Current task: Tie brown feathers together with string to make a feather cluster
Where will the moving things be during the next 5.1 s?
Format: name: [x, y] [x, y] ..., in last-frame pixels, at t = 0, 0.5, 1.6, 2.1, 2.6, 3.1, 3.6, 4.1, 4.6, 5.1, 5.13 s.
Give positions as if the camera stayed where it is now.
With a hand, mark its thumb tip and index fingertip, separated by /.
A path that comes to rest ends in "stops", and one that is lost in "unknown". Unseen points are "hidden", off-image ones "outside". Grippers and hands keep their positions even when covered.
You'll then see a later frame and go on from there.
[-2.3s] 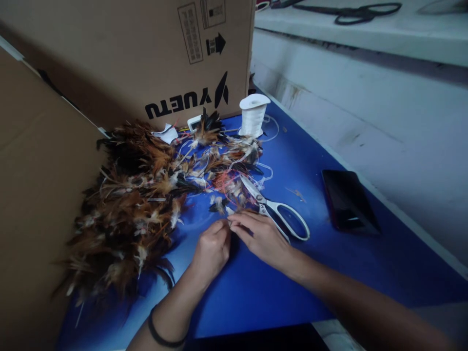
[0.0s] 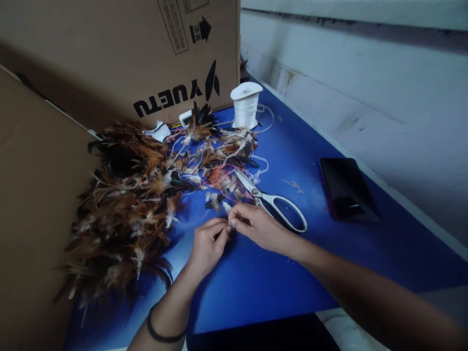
brown feather cluster: [230, 227] [231, 228] [231, 231] [233, 231] [234, 230] [237, 231] [238, 232] [235, 234] [233, 238] stops
left hand: [230, 227]/[234, 240] [230, 225]/[232, 228] [233, 226]/[230, 227] [234, 227]/[231, 227] [234, 228]/[234, 229] [236, 233]/[237, 233] [237, 232]/[239, 233] [238, 232]/[237, 238] [237, 233]/[235, 241] [239, 232]/[234, 246] [239, 232]/[235, 246]
right hand: [235, 221]/[235, 225] [236, 221]/[234, 225] [235, 223]/[234, 229] [236, 227]/[233, 226] [242, 222]/[236, 226] [239, 223]/[235, 226] [240, 223]/[233, 221] [238, 227]/[234, 225] [236, 229]/[229, 230] stops

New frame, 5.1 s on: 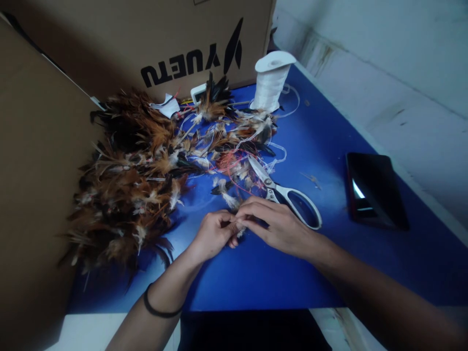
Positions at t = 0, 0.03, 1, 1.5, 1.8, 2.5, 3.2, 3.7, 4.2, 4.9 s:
brown feather cluster: [240, 228] [240, 228] [239, 224] [239, 219] [239, 213] [239, 209] [238, 209] [236, 209] stops
left hand: [247, 222]/[240, 235] [247, 222]/[240, 234] [244, 223]/[243, 226] [244, 221]/[243, 226] [244, 219]/[242, 224] [243, 217]/[242, 225] [244, 217]/[242, 226] [243, 218]/[240, 230] stops
right hand: [245, 221]/[237, 221] [245, 221]/[237, 222] [244, 218]/[244, 215] [245, 215]/[241, 208] [248, 219]/[244, 220] [246, 221]/[247, 224] [246, 219]/[249, 226] [246, 221]/[251, 227] [245, 221]/[249, 227] [246, 221]/[243, 224]

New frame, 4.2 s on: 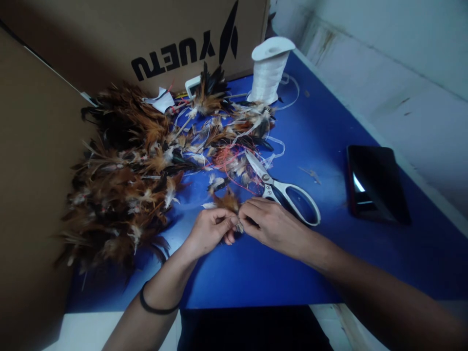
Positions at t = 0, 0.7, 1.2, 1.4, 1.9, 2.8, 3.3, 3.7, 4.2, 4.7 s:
brown feather cluster: [232, 207] [230, 207] [228, 205] [226, 205] [226, 204] [228, 204] [234, 202] [242, 199] stops
left hand: [240, 218]/[236, 229] [241, 218]/[237, 228] [239, 214]/[236, 227] [239, 214]/[236, 226] [240, 216]/[236, 221] [239, 221]/[238, 221] [236, 218]/[237, 221] [235, 215]/[238, 216] [235, 214]/[238, 212] [235, 214]/[239, 211]
right hand: [242, 219]/[245, 225] [243, 219]/[240, 222] [241, 219]/[240, 224] [240, 220]/[238, 225] [240, 222]/[235, 228] [244, 218]/[242, 218] [249, 217]/[246, 216] [246, 215]/[242, 215] stops

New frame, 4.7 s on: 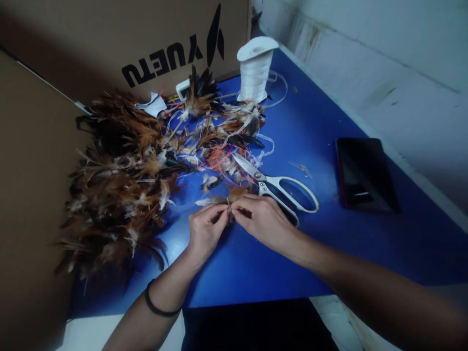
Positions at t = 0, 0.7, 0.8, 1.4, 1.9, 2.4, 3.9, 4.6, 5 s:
brown feather cluster: [235, 197] [236, 197] [237, 197] [241, 198] [242, 199] [239, 194] [195, 176] [88, 237] hidden
grey feather fluff scrap: hidden hidden hidden [235, 210] [235, 212] [231, 207] [216, 240] stops
left hand: [229, 212]/[232, 209] [229, 212]/[233, 209] [229, 212]/[233, 210] [225, 210]/[229, 208] [224, 210]/[227, 208] [219, 201]/[225, 203] [187, 202]/[187, 197] [88, 259]/[90, 249] [200, 246]/[203, 234]
right hand: [237, 210]/[235, 216] [241, 211]/[239, 215] [241, 211]/[240, 215] [247, 211]/[245, 213] [252, 212]/[250, 217] [245, 206]/[242, 211] [242, 208]/[233, 209] [239, 211]/[233, 215] [241, 207]/[233, 207]

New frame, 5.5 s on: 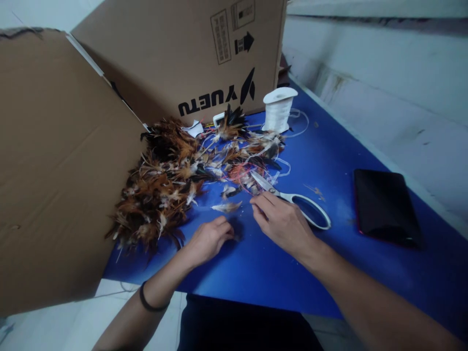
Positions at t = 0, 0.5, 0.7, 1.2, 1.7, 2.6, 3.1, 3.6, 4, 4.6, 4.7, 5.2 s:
white-handled scissors: [287, 199] [287, 199] [287, 199] [287, 199] [287, 199] [303, 189] [311, 187] [309, 195] stops
brown feather with pale base: [227, 207] [229, 207] [228, 200] [252, 198] [247, 199] [230, 182] [225, 182] [221, 182] [222, 185] [233, 185] [235, 187] [243, 194]
long dark curved feather: hidden hidden hidden hidden hidden hidden hidden hidden [263, 175] [237, 202] [239, 205] [251, 208]
left hand: [230, 234]/[236, 237] [218, 208]/[221, 208] [219, 206]/[222, 209] [240, 211]/[242, 214] [235, 207]/[236, 212] [224, 197]/[225, 202] [220, 195]/[222, 200] [218, 194]/[221, 199] [218, 194]/[221, 199] [225, 199]/[228, 200] [227, 201]/[230, 201] [230, 204]/[233, 206]
right hand: [257, 205]/[251, 206] [260, 202]/[254, 203] [258, 205]/[252, 208] [248, 206]/[253, 215] [261, 193]/[260, 196] [300, 176]/[297, 167] [303, 174]/[304, 168] [254, 179]/[249, 179] [258, 174]/[261, 176] [239, 206]/[246, 209] [240, 207]/[246, 210] [240, 205]/[247, 213]

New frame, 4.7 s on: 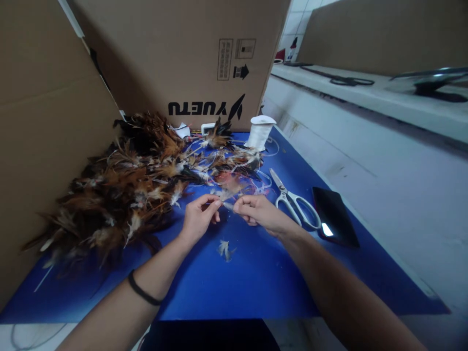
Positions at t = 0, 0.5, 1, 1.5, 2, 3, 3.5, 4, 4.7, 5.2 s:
brown feather with pale base: [229, 188] [237, 196] [232, 194] [233, 194] [228, 190] [201, 176] [196, 175] [205, 178] [221, 186] [218, 184]
long dark curved feather: [232, 207] [246, 210] [255, 206] [257, 199] [252, 196] [220, 170] [214, 170] hidden hidden hidden
left hand: [221, 202]/[221, 203] [223, 205]/[225, 208] [225, 204]/[224, 209] [229, 207]/[229, 212] [225, 203]/[223, 208] [204, 190]/[202, 194] [200, 189]/[201, 194] [207, 193]/[206, 195] [219, 199]/[221, 204] [219, 199]/[220, 204]
right hand: [233, 209]/[237, 213] [235, 206]/[241, 215] [230, 208]/[231, 207] [230, 205]/[229, 209] [232, 203]/[230, 200] [270, 188]/[260, 183] [219, 194]/[217, 195] [223, 198]/[226, 196] [220, 197]/[220, 197] [219, 197]/[220, 196]

